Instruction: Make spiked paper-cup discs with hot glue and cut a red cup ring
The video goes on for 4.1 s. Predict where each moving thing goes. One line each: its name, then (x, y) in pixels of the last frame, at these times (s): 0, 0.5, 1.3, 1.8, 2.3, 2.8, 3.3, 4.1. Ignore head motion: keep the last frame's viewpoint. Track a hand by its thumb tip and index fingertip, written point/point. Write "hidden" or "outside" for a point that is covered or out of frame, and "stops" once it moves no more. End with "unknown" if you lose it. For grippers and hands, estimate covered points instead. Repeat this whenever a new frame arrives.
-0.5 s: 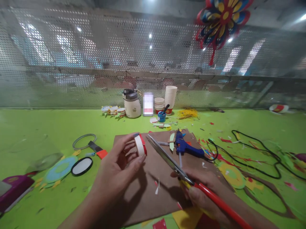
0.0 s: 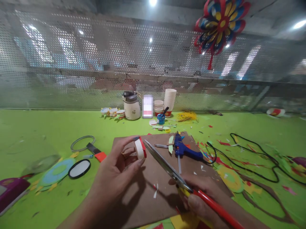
left hand: (144, 157)/(140, 139) (145, 156)/(139, 140) (149, 157)/(142, 139) (147, 157)/(141, 140) (148, 157)/(135, 137) (142, 153)/(132, 137) (142, 158)/(125, 132) (141, 160)/(132, 137)

